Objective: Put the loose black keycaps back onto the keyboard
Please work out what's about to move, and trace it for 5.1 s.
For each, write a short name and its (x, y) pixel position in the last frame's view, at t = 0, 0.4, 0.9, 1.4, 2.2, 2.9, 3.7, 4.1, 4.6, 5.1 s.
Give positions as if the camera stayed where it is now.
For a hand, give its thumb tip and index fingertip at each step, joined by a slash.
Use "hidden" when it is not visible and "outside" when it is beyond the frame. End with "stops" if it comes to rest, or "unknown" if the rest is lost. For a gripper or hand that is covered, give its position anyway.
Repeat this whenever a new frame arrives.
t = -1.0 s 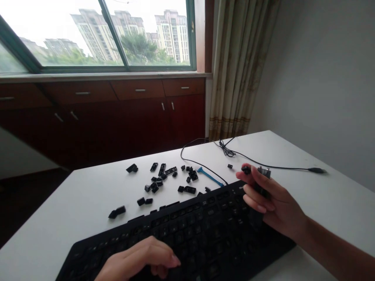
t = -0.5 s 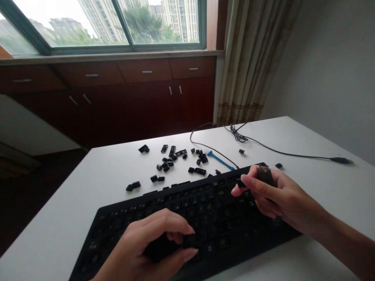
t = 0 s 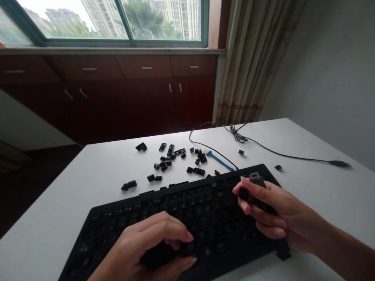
long black spacebar-like piece: (267, 209) (266, 216) (264, 225) (237, 261) (238, 267) (235, 275) (236, 268) (313, 229) (315, 249) (312, 264)
small black keycap: (243, 194) (239, 201) (232, 211) (205, 238) (200, 256) (198, 260) (198, 257) (271, 211) (271, 215) (264, 228)
small black keycap: (187, 248) (187, 249) (187, 246) (185, 242) (180, 272) (181, 280) (183, 278) (184, 263) (186, 260) (186, 260)
left hand: (184, 258)/(190, 244) (185, 258)/(191, 244) (185, 256)/(191, 240) (184, 263)/(190, 236) (191, 275)/(193, 263) outside/(195, 272) outside/(196, 270) (188, 269)/(194, 260) (188, 263)/(196, 256) (187, 263)/(195, 256)
right hand: (242, 180)/(233, 193) (237, 188)/(230, 199) (233, 200)/(226, 208) (202, 228)/(203, 242) (200, 243)/(206, 253) (197, 250)/(204, 257) (196, 241)/(201, 255) (282, 222)/(278, 210) (299, 233)/(276, 221) (289, 243)/(269, 234)

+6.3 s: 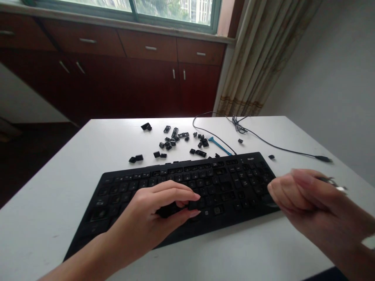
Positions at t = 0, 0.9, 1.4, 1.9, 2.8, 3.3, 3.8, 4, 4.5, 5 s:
long black spacebar-like piece: (334, 185) (286, 212) (271, 207) (327, 176) (234, 199) (207, 201) (113, 187) (106, 188) (126, 202) (127, 200)
small black keycap: hidden (194, 207) (194, 207) (193, 205) (193, 204) (176, 203) (91, 187) (92, 182) (113, 193) (113, 191)
left hand: (193, 210)/(199, 200) (194, 213)/(198, 203) (194, 212)/(200, 203) (194, 212)/(199, 203) (197, 218)/(191, 200) (186, 216)/(175, 201) (78, 198)/(81, 186) (81, 190)/(84, 182) (77, 185)/(88, 179) (88, 189)/(97, 185)
right hand: (303, 170)/(331, 212) (269, 207)/(256, 203) (265, 199)/(245, 196) (287, 168)/(306, 200) (215, 200)/(205, 197) (181, 213)/(177, 202) (93, 195)/(73, 191) (88, 195)/(69, 187) (132, 193)/(105, 200) (133, 194)/(107, 199)

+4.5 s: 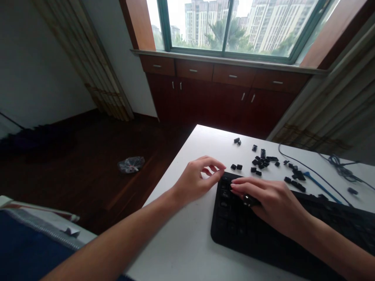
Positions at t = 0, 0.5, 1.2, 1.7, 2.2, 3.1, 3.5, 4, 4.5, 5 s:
long black spacebar-like piece: (249, 201) (248, 199) (251, 192) (254, 171) (293, 158) (311, 195) (332, 211) (351, 234) (341, 278) (340, 274)
small black keycap: (240, 167) (240, 167) (240, 167) (240, 167) (240, 167) (269, 182) (282, 189) (291, 209) (285, 233) (288, 232)
left hand: (224, 172)/(227, 170) (227, 178)/(230, 177) (226, 178)/(229, 177) (220, 164)/(220, 163) (238, 167)/(238, 160) (281, 180)/(277, 174) (286, 185)/(291, 190) (289, 187)/(287, 187) (291, 211)/(295, 211) (276, 212)/(284, 213)
right hand: (251, 195)/(232, 190) (250, 195)/(233, 191) (240, 191)/(237, 193) (231, 159)/(247, 187) (273, 159)/(271, 159) (290, 193)/(283, 180) (305, 202)/(297, 186) (314, 223)/(309, 212) (328, 257)/(301, 244) (325, 254)/(302, 241)

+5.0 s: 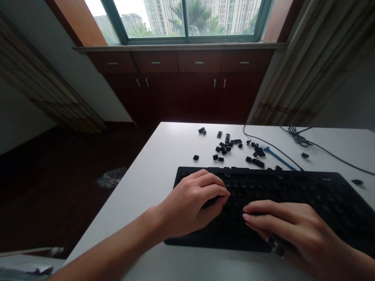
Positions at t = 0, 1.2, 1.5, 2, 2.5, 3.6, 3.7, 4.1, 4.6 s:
long black spacebar-like piece: (275, 245) (278, 237) (289, 229) (274, 233) outside (283, 155) (299, 162) (333, 183) (349, 180)
wide black keycap: (258, 162) (258, 162) (258, 162) (258, 162) (258, 162) (262, 156) (273, 157) (292, 170) (288, 170)
left hand: (224, 200)/(232, 199) (225, 201)/(232, 200) (225, 201)/(232, 200) (226, 202)/(232, 201) (223, 186)/(226, 184) (263, 160)/(262, 152) (280, 163)/(272, 156) (297, 176)/(293, 168) (295, 182)/(286, 169)
right hand: (267, 228)/(247, 222) (259, 225)/(243, 226) (259, 223)/(248, 213) (258, 224)/(242, 223) (273, 203)/(306, 245) (266, 160)/(266, 155) (278, 162)/(276, 152) (300, 178)/(306, 163) (310, 177)/(298, 163)

